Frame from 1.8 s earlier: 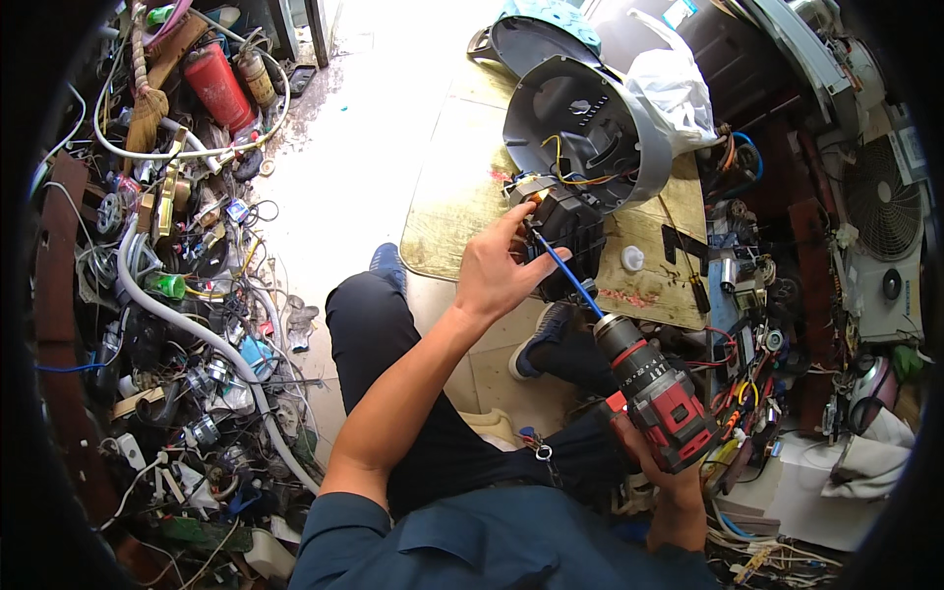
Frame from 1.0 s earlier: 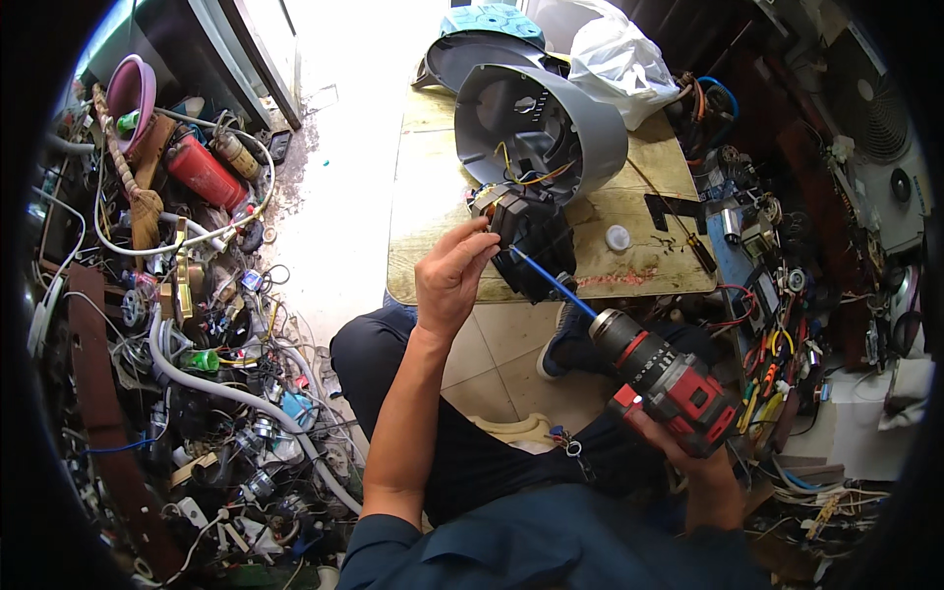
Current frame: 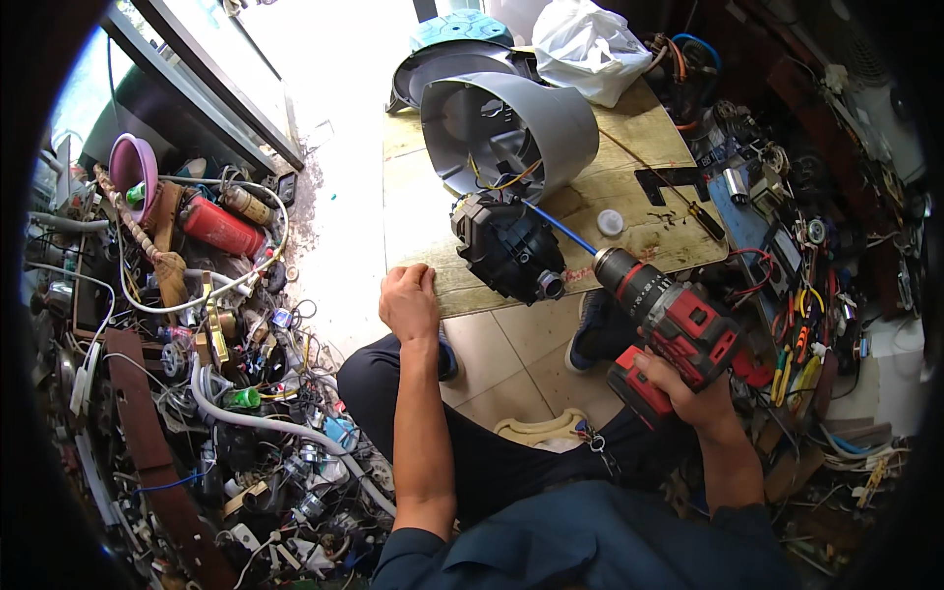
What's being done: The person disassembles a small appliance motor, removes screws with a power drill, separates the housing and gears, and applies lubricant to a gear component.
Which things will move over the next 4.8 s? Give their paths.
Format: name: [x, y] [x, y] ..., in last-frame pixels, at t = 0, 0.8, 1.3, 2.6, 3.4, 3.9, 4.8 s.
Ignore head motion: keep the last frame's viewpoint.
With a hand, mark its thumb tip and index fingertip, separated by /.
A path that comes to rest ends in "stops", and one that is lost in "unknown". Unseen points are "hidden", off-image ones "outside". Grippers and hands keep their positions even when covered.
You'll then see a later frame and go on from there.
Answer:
red cordless drill with blue bit: [676, 324] [671, 316] [670, 314] [677, 299] [682, 309] [646, 391] [670, 372]
left hand: [428, 269]/[424, 270] [497, 260]/[467, 225] [508, 261]/[469, 226] [509, 261]/[475, 220] [510, 262]/[469, 219] [461, 277]/[454, 264] [424, 282]/[413, 264]
right hand: [644, 364]/[646, 339] [640, 354]/[642, 331] [641, 353]/[645, 330] [649, 355]/[662, 318] [653, 361]/[661, 337] [624, 430]/[623, 402] [642, 405]/[647, 382]

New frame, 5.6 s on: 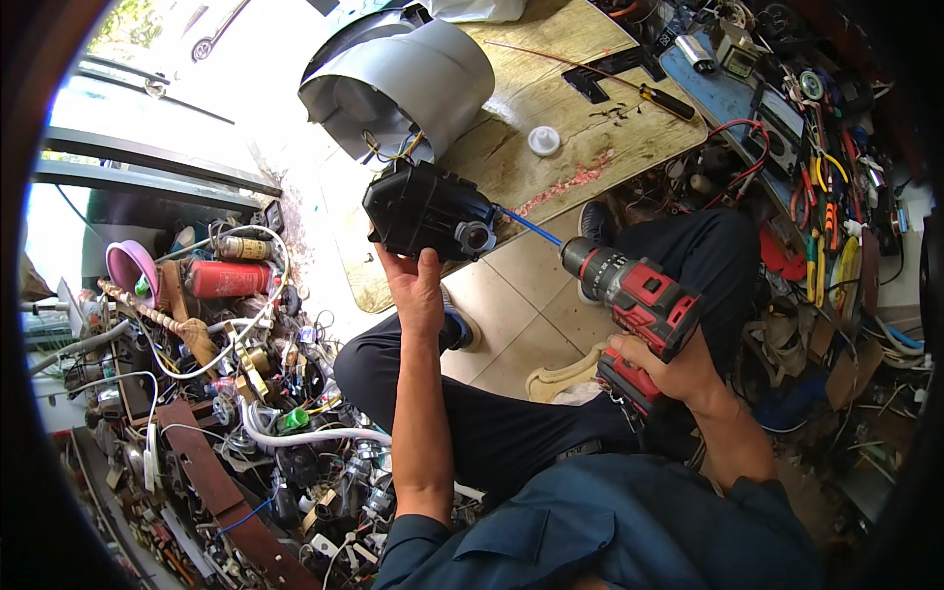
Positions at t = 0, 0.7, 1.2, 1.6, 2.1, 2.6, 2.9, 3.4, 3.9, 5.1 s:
red cordless drill with blue bit: [640, 302] [639, 306] [640, 304] [636, 305] [631, 305] [635, 307] [634, 307] [653, 303] [694, 303] [625, 345]
left hand: [425, 248]/[384, 221] [433, 244]/[388, 216] [432, 243]/[394, 216] [428, 242]/[395, 218] [432, 242]/[395, 215] [436, 240]/[389, 212] [432, 238]/[393, 213] [414, 264]/[394, 252] [501, 214]/[515, 208] [388, 263]/[381, 272]
right hand: [614, 346]/[619, 317] [612, 349]/[621, 318] [613, 347]/[622, 316] [612, 345]/[619, 317] [614, 346]/[620, 331] [614, 353]/[618, 317] [612, 356]/[618, 317] [627, 344]/[636, 316] [659, 347]/[664, 322] [609, 379]/[605, 368]

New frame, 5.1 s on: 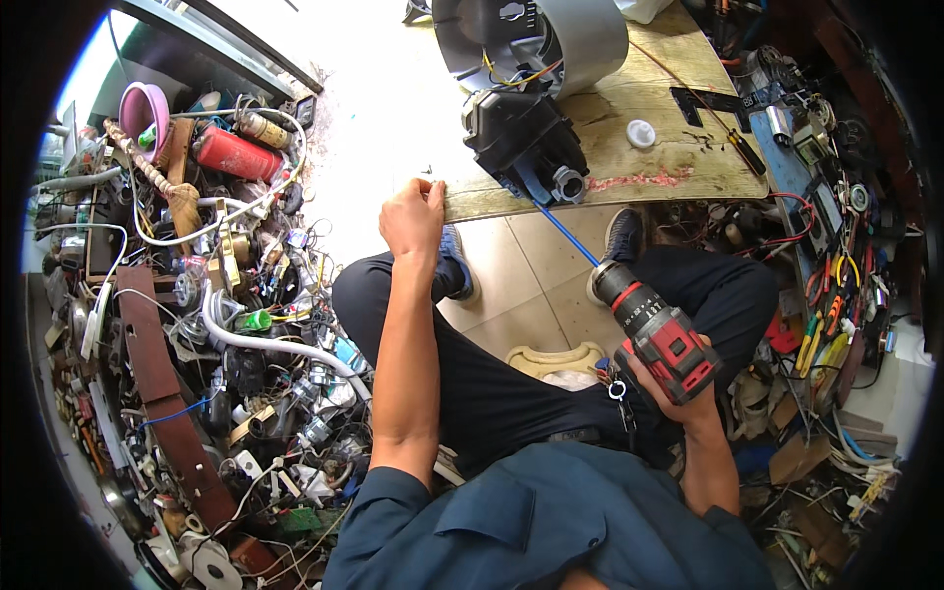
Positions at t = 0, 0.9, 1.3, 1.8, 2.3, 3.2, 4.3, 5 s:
red cordless drill with blue bit: [661, 339] [654, 329] [656, 325] [642, 332] [642, 331] [646, 340] [852, 313] [853, 127]
left hand: [440, 184]/[427, 192] [530, 188]/[521, 170] [529, 187]/[522, 169] [528, 188]/[522, 170] [527, 188]/[520, 170] [526, 204]/[511, 180] [538, 214]/[527, 199] [527, 216]/[524, 204]
right hand: [634, 367]/[637, 355] [637, 368]/[642, 353] [641, 368]/[646, 354] [632, 369]/[639, 351] [633, 370]/[641, 353] [633, 374]/[642, 355] [751, 340]/[764, 320] [823, 116]/[826, 114]

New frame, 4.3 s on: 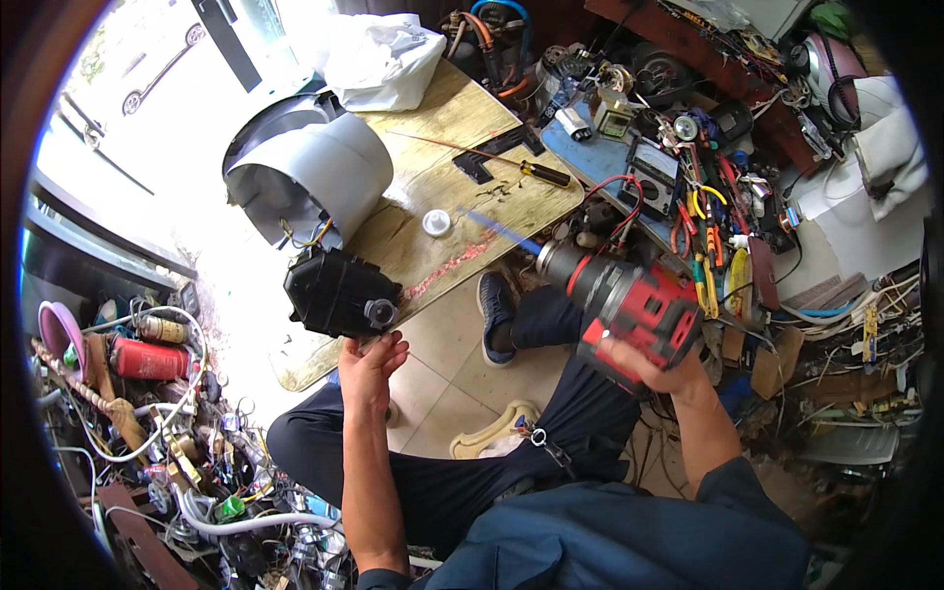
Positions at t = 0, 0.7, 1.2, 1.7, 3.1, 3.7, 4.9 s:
red cordless drill with blue bit: [630, 305] [618, 94] [610, 84] [609, 99] [601, 97] stops
left hand: [388, 335]/[376, 324] [380, 341]/[376, 329] [379, 348]/[377, 330] [331, 363]/[323, 350] [307, 309]/[322, 292] [312, 302]/[342, 281] [359, 332]/[342, 327]
right hand: [606, 346]/[609, 323] [602, 89]/[605, 84] [595, 88]/[599, 82] [601, 100]/[603, 95] [368, 334]/[366, 253] [357, 330]/[346, 245] [378, 258]/[365, 249]

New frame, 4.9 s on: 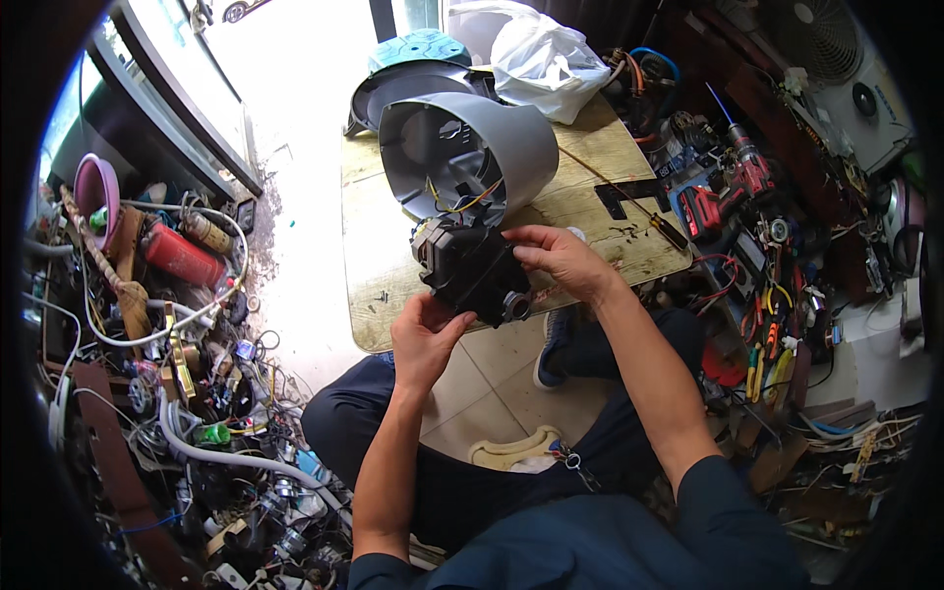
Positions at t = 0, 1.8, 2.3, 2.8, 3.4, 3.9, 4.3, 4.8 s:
small black rubber mount: hidden hidden hidden [499, 215] [597, 213] [579, 215] stops
left hand: [469, 316]/[450, 304] [437, 321]/[405, 321] [449, 289]/[425, 257] [424, 274]/[429, 246] [418, 275]/[431, 250] [417, 271]/[437, 248] [409, 264]/[443, 243] [412, 261]/[447, 242]
right hand: [516, 252]/[501, 238] [527, 251]/[510, 228] [525, 248]/[511, 232] [531, 232]/[523, 220] [613, 226]/[612, 218] [521, 295]/[539, 236] [470, 317]/[505, 232] [479, 316]/[506, 230]

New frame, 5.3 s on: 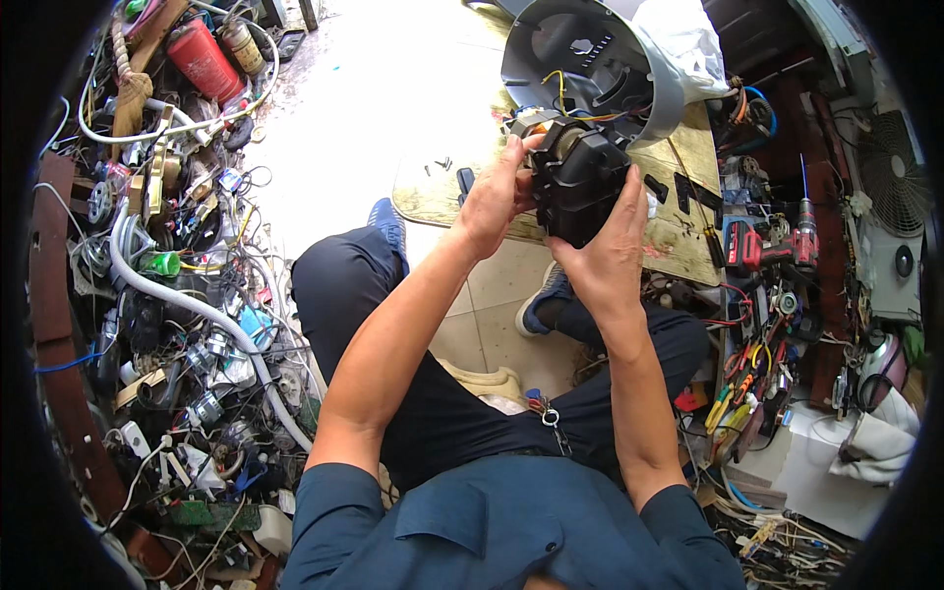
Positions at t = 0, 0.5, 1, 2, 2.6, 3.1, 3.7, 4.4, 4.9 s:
black plastic gearbox cover: [581, 184] [642, 211] [728, 251] [729, 266] [685, 255] [677, 230] [686, 228] [688, 232] [707, 218]
motor and gear assembly: [546, 147] [563, 173] [557, 173] [556, 174] [553, 174] [557, 174] stops
left hand: [510, 138]/[543, 138] [510, 140]/[535, 137] [497, 138]/[528, 141] [492, 133]/[526, 138] [484, 132]/[520, 138] [490, 134]/[526, 140] [505, 134]/[534, 141] stops
right hand: [557, 236]/[636, 166] [590, 256]/[674, 187] [722, 289]/[729, 238] [751, 295]/[722, 253] [718, 282]/[694, 247] [712, 255]/[697, 240] [716, 257]/[711, 246] [716, 249]/[712, 246] [667, 247]/[695, 230]

